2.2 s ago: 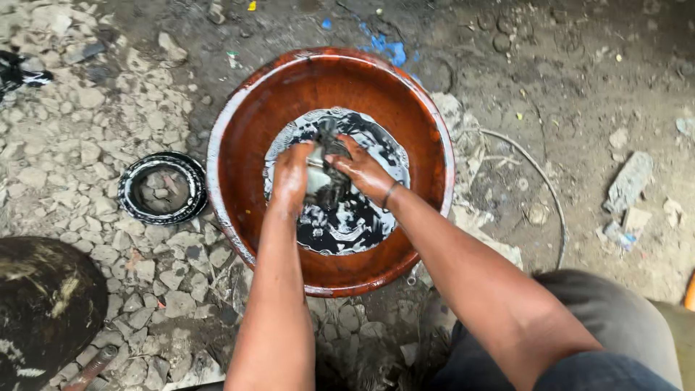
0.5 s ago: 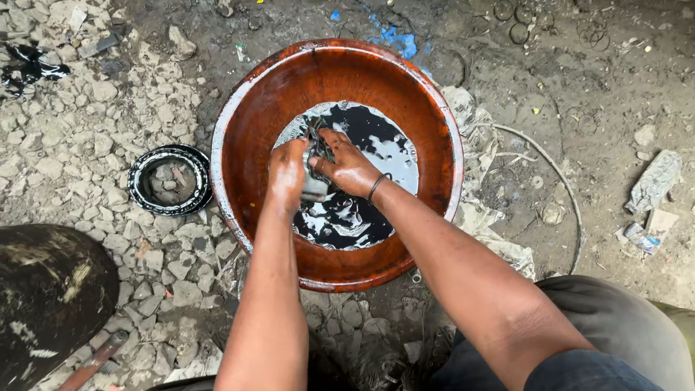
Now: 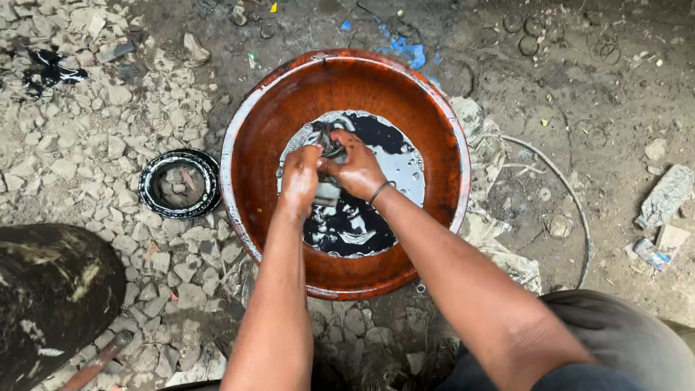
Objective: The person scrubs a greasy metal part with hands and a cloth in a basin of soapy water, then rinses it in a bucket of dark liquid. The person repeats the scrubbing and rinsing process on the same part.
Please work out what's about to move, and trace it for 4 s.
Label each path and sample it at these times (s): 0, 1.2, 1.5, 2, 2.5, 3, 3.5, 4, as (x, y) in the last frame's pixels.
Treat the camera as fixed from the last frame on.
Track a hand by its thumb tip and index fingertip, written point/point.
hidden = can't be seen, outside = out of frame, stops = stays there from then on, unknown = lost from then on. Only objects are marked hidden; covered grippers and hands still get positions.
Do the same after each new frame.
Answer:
silver metal hub cap: (326, 182) (332, 183) (331, 186) (346, 185) (346, 187) (337, 179) (339, 184) (349, 185)
dark wet cloth: (333, 147) (366, 169) (334, 160) (342, 145) (339, 136) (339, 151) (326, 134) (337, 131)
left hand: (313, 146)/(321, 156) (320, 160)/(332, 164) (315, 153)/(328, 163) (326, 153)/(336, 168) (325, 149)/(334, 164) (322, 146)/(335, 166) (322, 144)/(333, 160) (332, 149)/(339, 165)
right hand: (322, 166)/(327, 143) (367, 155)/(368, 150) (329, 177)/(333, 150) (339, 139)/(342, 136) (344, 148)/(349, 145) (340, 180)/(339, 159) (338, 150)/(342, 141) (341, 145)/(344, 145)

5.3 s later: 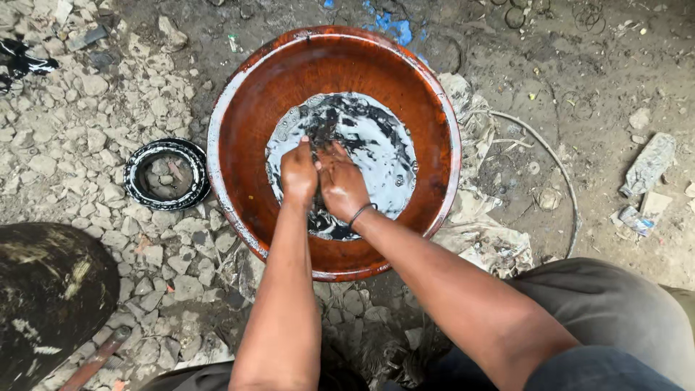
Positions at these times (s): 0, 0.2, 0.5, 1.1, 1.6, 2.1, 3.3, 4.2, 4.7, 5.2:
silver metal hub cap: (318, 174) (340, 167) (322, 163) (313, 177) (311, 165) (341, 173) (337, 168) (334, 161) (327, 166) (323, 161)
dark wet cloth: (324, 139) (339, 126) (384, 143) (389, 136) (322, 143) (338, 115) (323, 124) (337, 120) (334, 137) (344, 142)
left hand: (310, 134)/(322, 158) (329, 139)/(335, 159) (312, 155)/(321, 158) (298, 156)/(308, 160) (286, 131)/(305, 140) (324, 139)/(334, 154) (318, 141)/(327, 157) (323, 135)/(328, 156) (316, 135)/(322, 156) (317, 133)/(322, 151)
right hand: (328, 157)/(325, 153) (341, 138)/(339, 138) (371, 162)/(377, 134) (363, 165)/(362, 150) (333, 148)/(326, 131) (332, 124)/(337, 120) (327, 143)/(329, 133) (331, 129)/(332, 122) (327, 146)/(331, 126) (328, 146)/(326, 127)

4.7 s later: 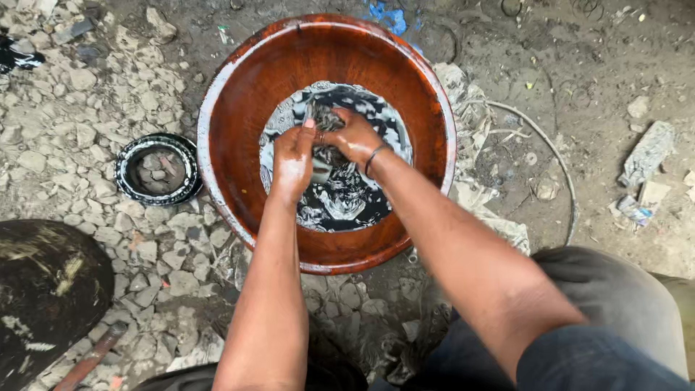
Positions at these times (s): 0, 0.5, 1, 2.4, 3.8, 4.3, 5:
silver metal hub cap: (321, 157) (318, 152) (303, 135) (300, 161) (293, 144) (330, 150) (329, 134)
dark wet cloth: (329, 128) (338, 133) (317, 132) (316, 150) (314, 161) (369, 96) (377, 165)
left hand: (309, 126)/(316, 148) (310, 124)/(316, 143) (280, 110)/(299, 120) (280, 141)/(290, 146) (273, 141)/(289, 140) (298, 134)/(308, 137) (287, 124)/(311, 114)
right hand: (321, 137)/(325, 117) (322, 137)/(321, 118) (305, 163)/(324, 111) (320, 155)/(323, 147) (330, 146)/(333, 139) (341, 114)/(350, 117) (336, 98)/(353, 89)

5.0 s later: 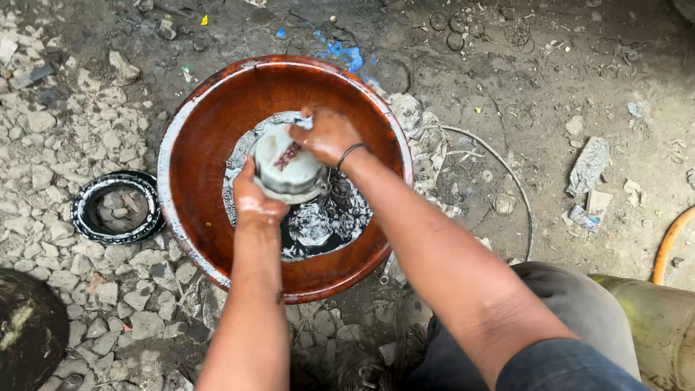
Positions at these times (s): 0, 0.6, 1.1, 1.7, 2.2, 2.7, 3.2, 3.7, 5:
silver metal hub cap: (289, 163) (249, 112) (347, 45) (448, 93) (442, 109) stops
dark wet cloth: (340, 190) (340, 190) (340, 190) (340, 190) (313, 180) (325, 180) (326, 191) (337, 206) (337, 206)
large greasy roller bearing: (116, 207) (116, 207) (116, 207) (116, 207) (116, 207) (116, 207) (122, 205) (34, 133) hidden
left hand: (247, 155)/(272, 145) (190, 113)/(227, 95) (264, 119)/(284, 132) (326, 212)/(304, 179) (283, 188)/(273, 184) (109, 219)/(86, 236) (62, 201)/(82, 206) (57, 146)/outside unknown
right hand: (294, 129)/(311, 119) (302, 95)/(299, 78) (366, 17)/(363, 21) (435, 105)/(446, 97) (329, 187)/(323, 175) (314, 185)/(316, 168) (312, 191)/(319, 180) (171, 143)/(112, 82) unknown

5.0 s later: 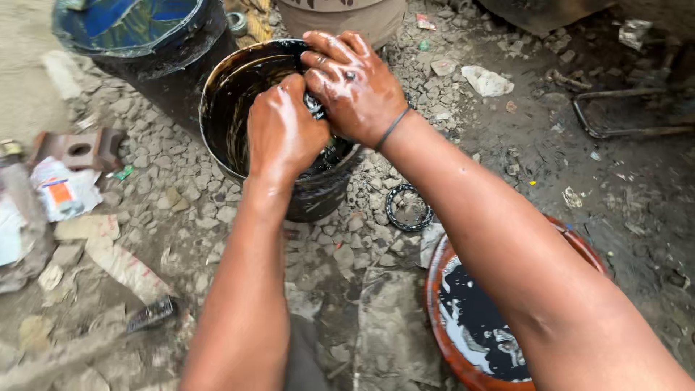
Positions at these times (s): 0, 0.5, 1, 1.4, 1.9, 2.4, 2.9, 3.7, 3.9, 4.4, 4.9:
large greasy roller bearing: (317, 103) (267, 79) (264, 63) (253, 97) (266, 77) (257, 71) (258, 84) (263, 106) (267, 110) (269, 113) (260, 93)
left hand: (318, 107)/(308, 96) (252, 95)/(241, 86) (249, 76)/(232, 62) (256, 103)/(242, 89) (253, 90)/(246, 79) (259, 87)/(248, 76) (261, 97)/(246, 95) (260, 106)/(257, 85) (266, 109)/(265, 90) (262, 110)/(265, 92) (253, 96)/(248, 81)
right hand: (324, 90)/(316, 72) (291, 83)/(285, 55) (286, 87)/(284, 92) (273, 84)/(266, 66) (285, 94)/(286, 94) (277, 114)/(265, 118) (290, 141)/(304, 146) (306, 154)/(300, 119) (287, 119)/(270, 91) (302, 113)/(281, 77) (316, 116)/(314, 114)

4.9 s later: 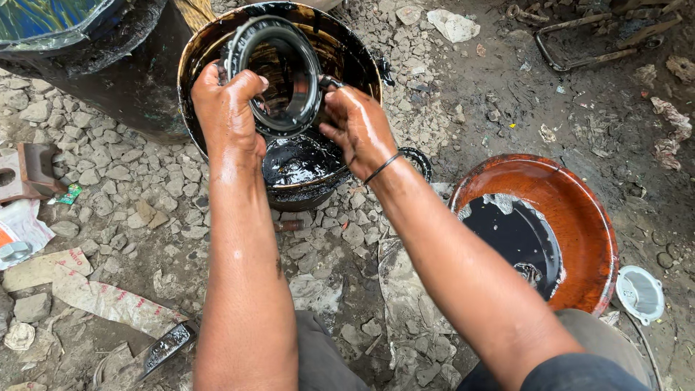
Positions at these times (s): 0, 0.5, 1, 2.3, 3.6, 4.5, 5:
large greasy roller bearing: (274, 76) (267, 70) (270, 89) (264, 96) (263, 118) (291, 69) (311, 95)
left hand: (260, 81)/(249, 62) (264, 79)/(248, 62) (266, 87)/(250, 78) (211, 70)/(255, 78) (225, 63)/(235, 74) (275, 58)/(280, 60) (264, 54)/(291, 86)
right hand: (331, 95)/(324, 91) (335, 98)/(334, 112) (325, 180)/(342, 131) (282, 87)/(268, 100) (330, 168)/(347, 115) (320, 90)/(326, 78) (320, 102)/(327, 63)

